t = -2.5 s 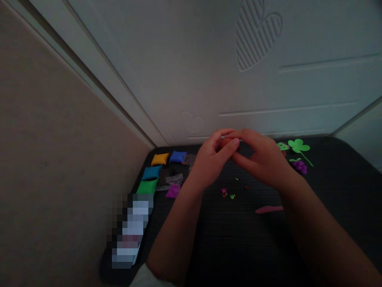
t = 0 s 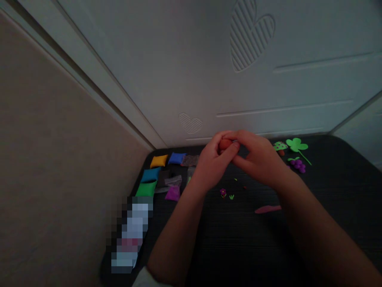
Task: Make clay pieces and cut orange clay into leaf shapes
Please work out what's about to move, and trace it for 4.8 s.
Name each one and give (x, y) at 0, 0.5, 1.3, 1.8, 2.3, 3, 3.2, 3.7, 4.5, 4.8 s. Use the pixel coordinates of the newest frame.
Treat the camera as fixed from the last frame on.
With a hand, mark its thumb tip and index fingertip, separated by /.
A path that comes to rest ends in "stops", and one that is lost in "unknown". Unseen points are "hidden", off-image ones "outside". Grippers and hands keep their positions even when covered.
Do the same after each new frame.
orange clay ball: (226, 144) (226, 145) (226, 143) (227, 161) (227, 157) (241, 137) (256, 124) (206, 160) (196, 163) (207, 162)
left hand: (238, 144)/(239, 134) (238, 144)/(239, 134) (235, 143)/(230, 127) (231, 167)/(228, 130) (228, 158)/(228, 127) (201, 125)/(218, 121) (192, 129)/(208, 125) (179, 132)/(206, 121) (169, 132)/(204, 123) (184, 125)/(213, 122)
right hand: (230, 152)/(221, 143) (229, 152)/(221, 143) (229, 150)/(222, 142) (230, 171)/(215, 153) (227, 165)/(219, 152) (240, 146)/(231, 136) (263, 119)/(245, 123) (212, 171)/(203, 154) (206, 175)/(194, 157) (212, 171)/(207, 152)

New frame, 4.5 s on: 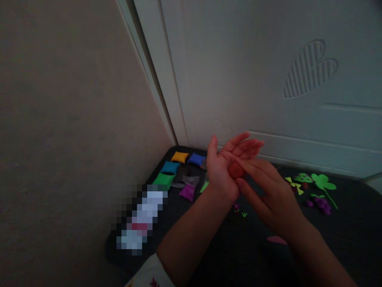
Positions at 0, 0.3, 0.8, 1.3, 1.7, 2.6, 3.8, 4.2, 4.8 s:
orange clay ball: (236, 170) (247, 172) (267, 165) (265, 168) (249, 176) (239, 190) (242, 189) stops
left hand: (217, 136)/(250, 136) (233, 133)/(259, 137) (275, 162)/(267, 145) (271, 167)/(267, 150) (245, 141)/(243, 135) (244, 141)/(245, 137) (241, 140)/(243, 136) (195, 131)/(211, 126) (231, 180)/(233, 163)
right hand: (240, 184)/(234, 163) (248, 182)/(248, 163) (263, 173)/(263, 157) (262, 175)/(258, 164) (249, 180)/(248, 176) (244, 184)/(239, 183) (248, 187)/(245, 181) (254, 179)/(250, 172) (284, 175)/(274, 165)

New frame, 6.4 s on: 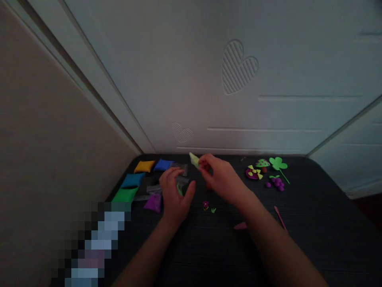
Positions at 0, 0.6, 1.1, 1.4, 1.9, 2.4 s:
clear bag of pale yellow clay: (196, 162) (187, 171) (199, 163) (217, 162) (213, 167) (208, 168)
left hand: (192, 182)/(185, 172) (190, 182)/(193, 186) (185, 179)/(187, 180) (163, 184)/(163, 179) (174, 205)/(175, 205) (178, 207)/(180, 212)
right hand: (201, 171)/(196, 166) (196, 178)/(192, 176) (209, 166)/(206, 165) (222, 162)/(221, 161) (221, 166)/(222, 166) (220, 168)/(218, 169)

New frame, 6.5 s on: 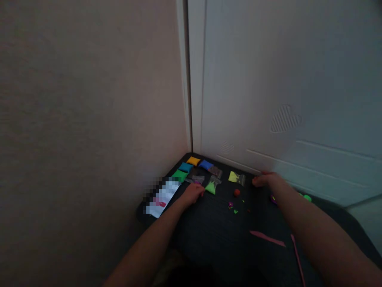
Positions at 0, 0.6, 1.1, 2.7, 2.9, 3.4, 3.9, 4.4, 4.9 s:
left hand: (206, 190)/(205, 189) (232, 194)/(232, 188) (238, 196)/(237, 191) (185, 162)/(188, 158) (192, 161)/(193, 156) (197, 162)/(197, 158) (186, 166)/(186, 162) (204, 188)/(191, 187) (198, 191)/(193, 187)
right hand: (255, 165)/(253, 165) (267, 191)/(264, 189) (256, 203)/(254, 199) (257, 205)/(254, 200) (260, 203)/(257, 198) (260, 203)/(256, 198) (259, 204)/(256, 199) (261, 203)/(258, 199) (265, 202)/(261, 197)

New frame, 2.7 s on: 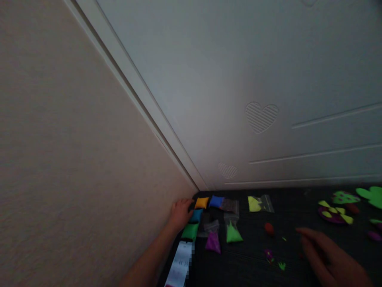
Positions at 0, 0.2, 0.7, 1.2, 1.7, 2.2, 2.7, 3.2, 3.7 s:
clear bag of purple clay: (213, 240) (213, 240) (213, 240) (213, 240) (215, 236) (215, 240) (228, 252) (216, 246) (217, 245)
left hand: (192, 210)/(194, 202) (201, 204)/(200, 197) (207, 202)/(206, 197) (194, 215)/(193, 210) (222, 240)/(208, 243) (219, 247)/(212, 242) (227, 260)/(220, 241) (224, 253)/(212, 244) (224, 252)/(212, 239)
right hand: (305, 243)/(297, 234) (307, 238)/(298, 230) (307, 240)/(298, 231) (306, 241)/(298, 232) (309, 238)/(302, 229) (313, 233)/(304, 226) (308, 237)/(300, 230) (314, 233)/(308, 227) (313, 232)/(307, 226)

